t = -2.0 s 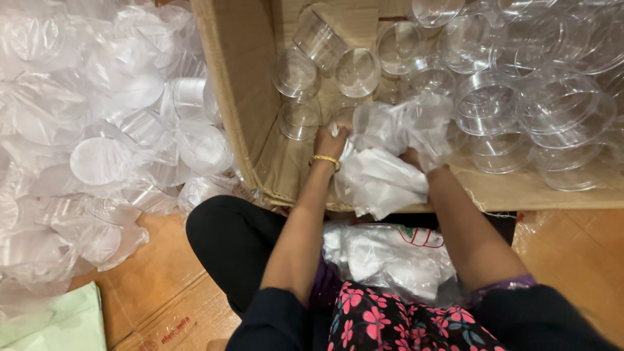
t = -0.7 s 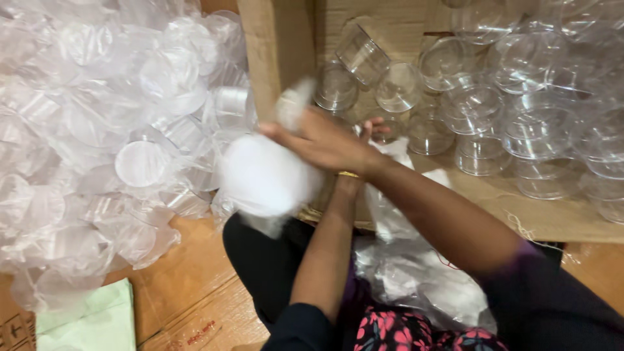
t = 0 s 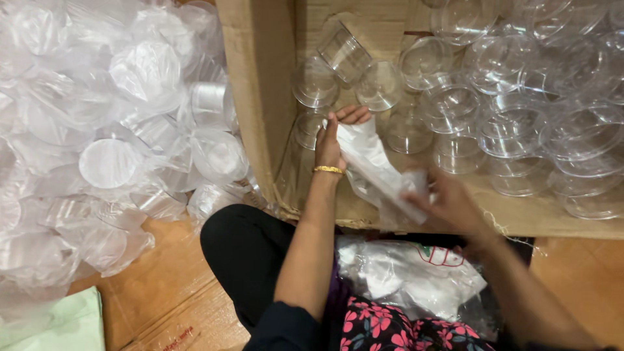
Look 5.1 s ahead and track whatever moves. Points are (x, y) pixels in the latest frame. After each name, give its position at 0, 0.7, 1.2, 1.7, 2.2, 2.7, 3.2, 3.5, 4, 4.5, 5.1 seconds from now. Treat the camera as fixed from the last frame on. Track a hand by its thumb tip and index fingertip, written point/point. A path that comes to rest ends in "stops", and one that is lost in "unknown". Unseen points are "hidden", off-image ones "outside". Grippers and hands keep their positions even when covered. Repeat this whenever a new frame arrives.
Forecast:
bunch of thin white plastic bags: (372, 171) (380, 202) (374, 215) (369, 229) (382, 234) (431, 134) (396, 194) (384, 206) (410, 185) (442, 159) (399, 186)
translucent plastic bag: hidden hidden (427, 198) (430, 197) (462, 191) (516, 113) (424, 195) (429, 206) (388, 222) (97, 54) (69, 27)
clear round plastic container: hidden hidden hidden hidden hidden hidden (434, 165) (410, 176) (387, 234) (91, 52) (68, 25)
left hand: (327, 111)/(354, 105) (344, 122)/(368, 125) (369, 142)/(374, 134) (371, 137)/(376, 145) (405, 139)/(391, 146) (506, 51)/(510, 48) (393, 161)/(386, 170) (382, 185)/(380, 191) (410, 138)/(414, 138) (378, 143)/(382, 144) (359, 127)/(371, 126)
right hand: (402, 199)/(405, 172) (380, 154)/(378, 147) (392, 146)/(394, 146) (412, 140)/(404, 141) (536, 170)/(522, 166) (582, 94)/(596, 89) (453, 186)/(449, 189) (459, 202)/(454, 184) (406, 194)/(392, 209) (127, 26)/(118, 34) (430, 228)/(430, 193)

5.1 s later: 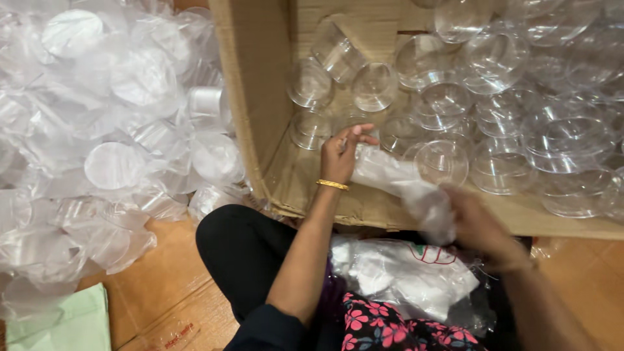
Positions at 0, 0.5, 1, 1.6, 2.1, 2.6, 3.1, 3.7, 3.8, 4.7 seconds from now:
bunch of thin white plastic bags: (400, 185) (383, 177) (380, 178) (377, 185) (371, 183) (308, 154) (315, 159) (313, 148) (314, 139) hidden
translucent plastic bag: hidden hidden (399, 187) (411, 193) (427, 218) (413, 141) (406, 124) (383, 134) (402, 137) (63, 59)
clear round plastic container: hidden hidden hidden (386, 139) (386, 139) (374, 151) (367, 158) (381, 143) (394, 144) (61, 54)
left hand: (358, 127)/(371, 126) (375, 141)/(382, 132) (370, 153)/(377, 143) (374, 162)/(384, 159) (361, 192)/(356, 200) (357, 164)/(350, 165) (347, 135)/(350, 121) (349, 132)/(352, 121) (355, 120)/(357, 113) (358, 126)/(365, 127)
right hand: (433, 228)/(433, 193) (381, 164)/(379, 158) (392, 160)/(387, 158) (421, 155)/(414, 149) (509, 200)/(474, 220) (389, 144)/(389, 139) (384, 161)/(380, 149) (400, 126)/(381, 124) (410, 121)/(383, 121) (214, 61)/(196, 38)

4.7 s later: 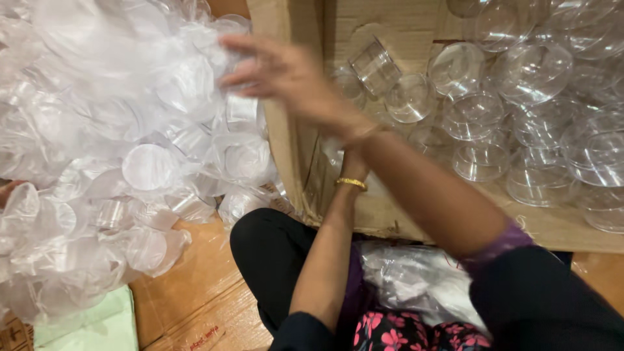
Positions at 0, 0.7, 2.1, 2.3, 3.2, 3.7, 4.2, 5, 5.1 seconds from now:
bunch of thin white plastic bags: hidden (399, 157) (373, 158) (382, 169) (262, 240) (312, 188) (316, 191) (330, 189) (331, 190)
left hand: (380, 133)/(387, 135) (352, 70)/(371, 77) (368, 133)/(357, 100) (378, 136)/(381, 103) (259, 214)/(266, 195) (319, 128)/(317, 114) (327, 152)/(313, 129) (337, 139)/(331, 133) (333, 143)/(328, 136)
right hand: (252, 68)/(234, 45) (406, 151)/(409, 115) (371, 185)/(373, 168) (407, 139)/(419, 100) (610, 114)/outside (517, 136)/(582, 116) unknown

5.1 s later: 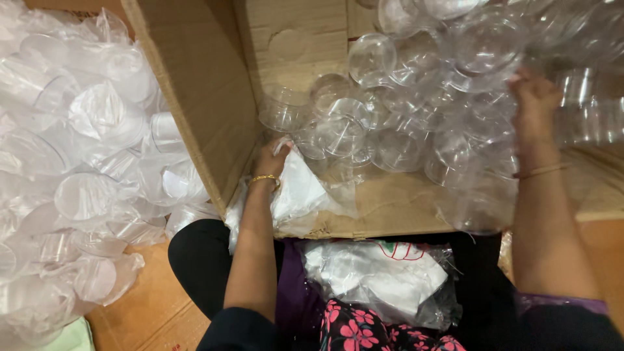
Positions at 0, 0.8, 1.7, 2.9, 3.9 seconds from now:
bunch of thin white plastic bags: (297, 190) (298, 195) (284, 260) (339, 233) (331, 236)
translucent plastic bag: hidden hidden hidden (351, 222) (378, 231)
left hand: (292, 144)/(288, 137) (285, 140)/(281, 134) (302, 208)/(306, 195) (320, 166)/(332, 170) (333, 161)/(328, 175)
right hand: (513, 71)/(527, 60) (623, 99)/outside (384, 152)/(399, 122) (361, 191)/(358, 182) (469, 163)/(451, 182)

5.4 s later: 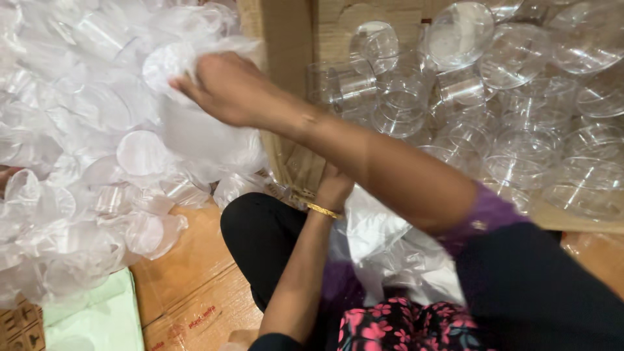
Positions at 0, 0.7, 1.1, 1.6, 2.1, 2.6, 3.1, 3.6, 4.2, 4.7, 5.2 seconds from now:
bunch of thin white plastic bags: (375, 224) (382, 207) (377, 218) (388, 256) (377, 241) (361, 245) (384, 251) (374, 222) (368, 197) (376, 209) (373, 220)
translucent plastic bag: hidden hidden (390, 209) (420, 240) (459, 175) (420, 173) (418, 215) (263, 176) (250, 247) (237, 315) (237, 315)
clear round plastic container: hidden hidden hidden (424, 174) (415, 181) (409, 185) (415, 220) (268, 174) (252, 248) (237, 318) (237, 318)
translucent plastic bag: hidden hidden hidden hidden hidden hidden hidden hidden hidden (385, 233) (397, 231)
left hand: (360, 155)/(353, 138) (364, 139)/(375, 140) (378, 151)/(378, 153) (380, 192)/(376, 197) (386, 172)/(388, 157) (369, 187)/(368, 176) (394, 165)/(400, 149) (340, 157)/(342, 149) (334, 133)/(354, 141) (358, 149)/(362, 159) (352, 162)/(361, 170)
right hand: (179, 86)/(221, 99) (401, 164)/(396, 153) (407, 164)/(405, 157) (533, 219)/(502, 223) (455, 195)/(455, 182) (432, 195)/(425, 171) (462, 159)/(423, 165) (257, 126)/(288, 136) (359, 159)/(359, 138) (384, 151)/(384, 153) (397, 165)/(390, 169)

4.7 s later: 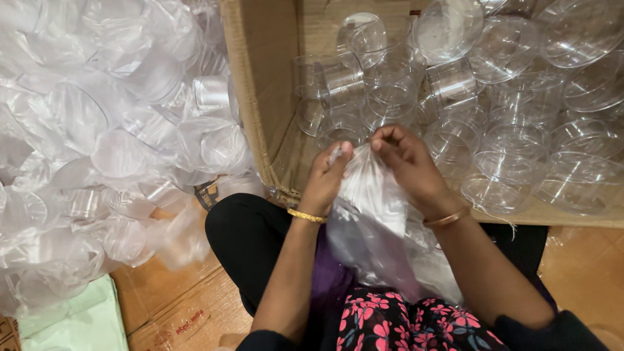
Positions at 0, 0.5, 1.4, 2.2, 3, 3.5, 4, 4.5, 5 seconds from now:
bunch of thin white plastic bags: (366, 205) (363, 216) (324, 223) (335, 234) (372, 203) (351, 208) (344, 208) (299, 199) (308, 173)
translucent plastic bag: (375, 229) (388, 226) (392, 171) (373, 201) (203, 307) stops
clear round plastic container: (341, 135) (341, 135) (341, 135) (374, 201) (207, 311) stops
translucent plastic bag: hidden hidden hidden hidden hidden hidden (358, 184) (358, 192) (358, 122)
left hand: (347, 144)/(351, 155) (341, 158)/(351, 166) (319, 155)/(314, 142) (341, 155)/(346, 142) (340, 132)/(358, 141) (342, 142)/(346, 138) (329, 142)/(332, 148) (313, 130)/(306, 117) (296, 84)/(297, 61)
right hand: (373, 146)/(373, 149) (387, 160)/(380, 165) (387, 152)/(384, 146) (380, 160)/(362, 170) (343, 62)/(329, 56) (364, 151)/(362, 148) (387, 144)/(377, 152) (398, 136)/(396, 136) (349, 127)/(352, 111)

